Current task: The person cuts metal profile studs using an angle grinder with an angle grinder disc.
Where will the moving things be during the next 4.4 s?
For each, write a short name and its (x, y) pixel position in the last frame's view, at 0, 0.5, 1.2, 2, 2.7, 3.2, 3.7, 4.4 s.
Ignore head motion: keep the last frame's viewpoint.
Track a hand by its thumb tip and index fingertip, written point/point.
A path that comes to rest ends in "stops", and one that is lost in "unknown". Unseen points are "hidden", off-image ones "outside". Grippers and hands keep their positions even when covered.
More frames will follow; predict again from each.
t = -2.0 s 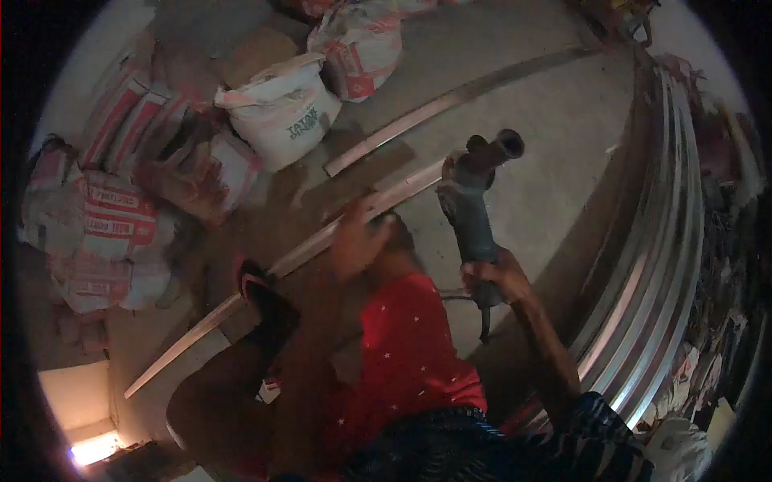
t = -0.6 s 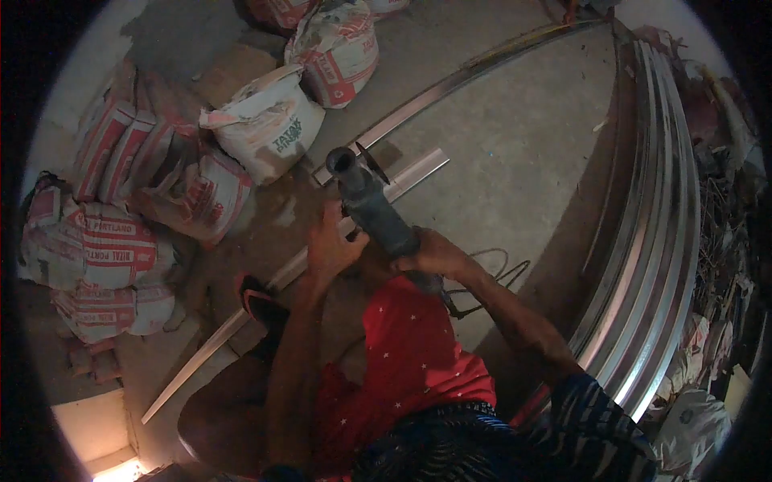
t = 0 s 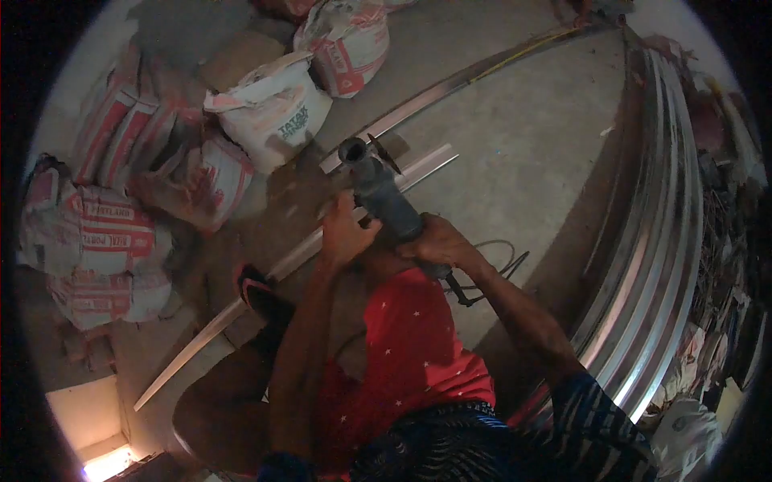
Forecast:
left hand: (373, 221)/(355, 194) (374, 216)/(358, 189) (415, 201)/(403, 201) (415, 204)/(402, 207) stops

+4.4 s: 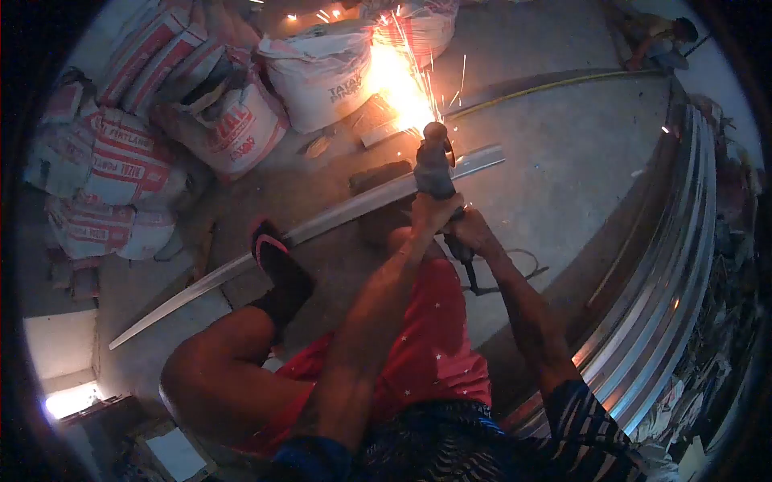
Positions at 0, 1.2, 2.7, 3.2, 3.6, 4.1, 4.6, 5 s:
angle grinder: (437, 182) (436, 180) (435, 181) (437, 185) (438, 190) (441, 194) (442, 196) (443, 200)
left hand: (459, 197)/(439, 200) (457, 200)/(436, 198) (458, 200)/(439, 200) (460, 205)/(438, 208) (461, 208)/(438, 212) (463, 212)/(444, 213) (464, 214)/(445, 219) (466, 217)/(445, 221)
right hand: (436, 231)/(443, 223) (437, 230)/(443, 222) (436, 230)/(444, 226) (439, 235)/(447, 232) (440, 239)/(447, 234) (443, 242)/(450, 239) stops

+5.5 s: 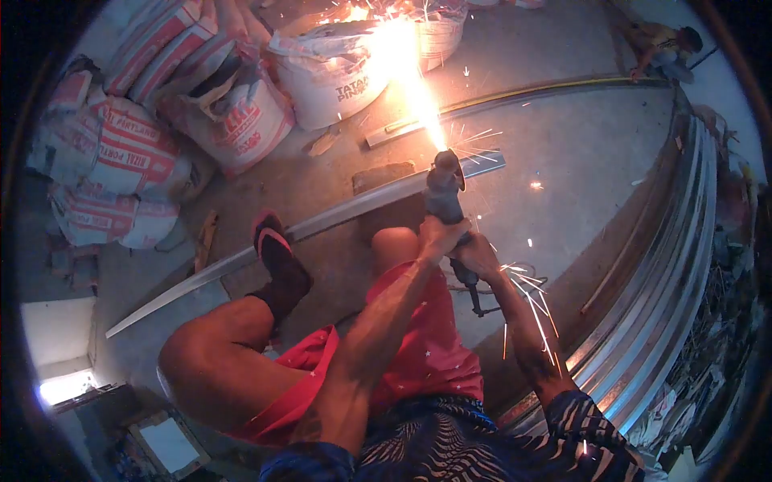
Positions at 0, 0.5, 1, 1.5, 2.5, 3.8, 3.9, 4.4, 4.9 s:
angle grinder: (445, 205) (444, 206) (445, 205) (438, 184) (435, 181) (439, 190) (439, 192) (441, 194) (442, 198)
left hand: (466, 222)/(448, 221) (465, 224)/(447, 227) (467, 226)/(451, 228) (457, 202)/(440, 202) (455, 196)/(443, 196) (462, 208)/(443, 206) (461, 209)/(442, 207) (462, 212)/(445, 207) (465, 214)/(449, 213)
right hand: (444, 254)/(450, 245) (443, 253)/(451, 246) (444, 254)/(451, 243) (437, 233)/(445, 222) (432, 227)/(439, 219) (440, 234)/(446, 230) (439, 235)/(445, 229) (439, 240)/(449, 232) (442, 243)/(448, 234)

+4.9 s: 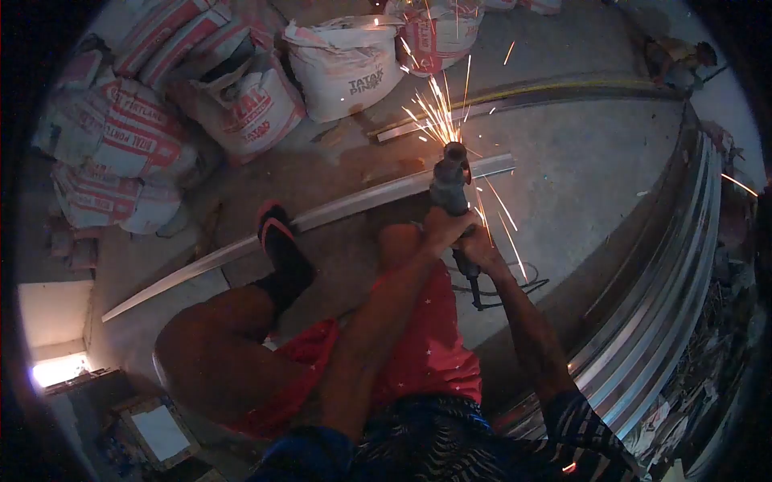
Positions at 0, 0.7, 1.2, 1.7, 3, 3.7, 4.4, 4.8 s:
angle grinder: (451, 198) (452, 200) (452, 201) (448, 170) (444, 176) (445, 178) (446, 182) (448, 186)
metal profile stud: (329, 213) (329, 213) (329, 213) (329, 213) (335, 196) stops
left hand: (474, 215)/(458, 212) (473, 219)/(456, 216) (473, 222)/(459, 219) (391, 185)/(379, 176) (345, 196)/(343, 191) (340, 195)/(341, 190) (342, 194)/(342, 192) (340, 198)/(342, 197)
right hand: (449, 242)/(456, 234) (452, 246)/(455, 242) (452, 247)/(458, 243) (442, 213)/(452, 199) (442, 220)/(457, 209) (443, 217)/(456, 209) (443, 222)/(451, 215) (448, 227)/(454, 224)

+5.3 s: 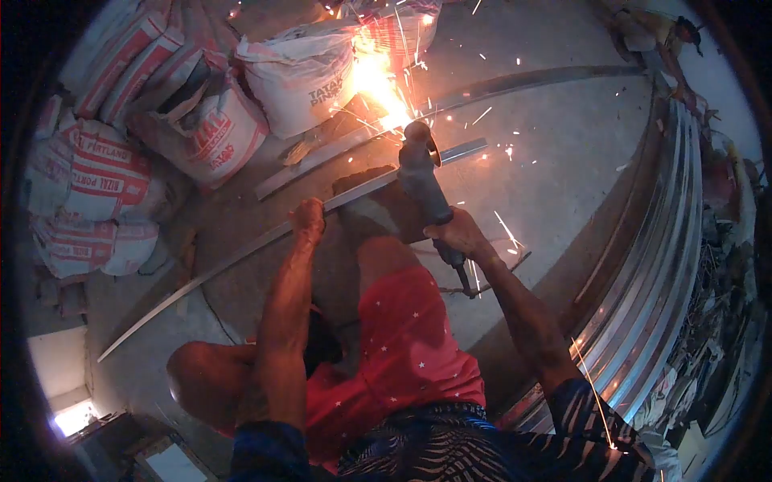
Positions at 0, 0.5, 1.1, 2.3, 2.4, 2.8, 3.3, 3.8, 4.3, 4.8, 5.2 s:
metal profile stud: (306, 216) (307, 216) (306, 215) (321, 228) (321, 228) (321, 228) (321, 228) (321, 228) (289, 226) (298, 221) (298, 221)
left hand: (313, 212)/(319, 211) (315, 215)/(317, 211) (316, 211)/(311, 203) (401, 208)/(388, 173) (398, 209)/(385, 176) (412, 198)/(396, 184) (453, 198)/(431, 192) (422, 212)/(411, 198) (301, 230)/(295, 216) (388, 213)/(381, 206) (447, 206)/(424, 190)
right hand: (428, 232)/(436, 228) (426, 231)/(433, 227) (425, 219)/(435, 209) (431, 247)/(438, 227) (436, 251)/(445, 228) (426, 238)/(440, 224) (423, 230)/(425, 215) (424, 230)/(433, 215) (440, 235)/(449, 217) (420, 239)/(431, 222) (424, 224)/(425, 216)

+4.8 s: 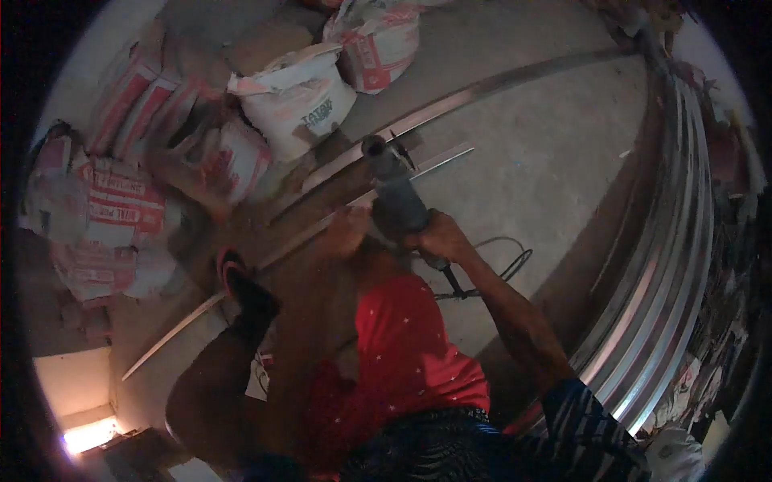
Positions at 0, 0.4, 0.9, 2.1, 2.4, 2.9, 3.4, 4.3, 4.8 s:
left hand: (378, 221)/(373, 215) (433, 209)/(412, 196) (429, 210)/(411, 196) (433, 209)/(401, 206) (433, 211)/(399, 201) (433, 209)/(403, 198) stops

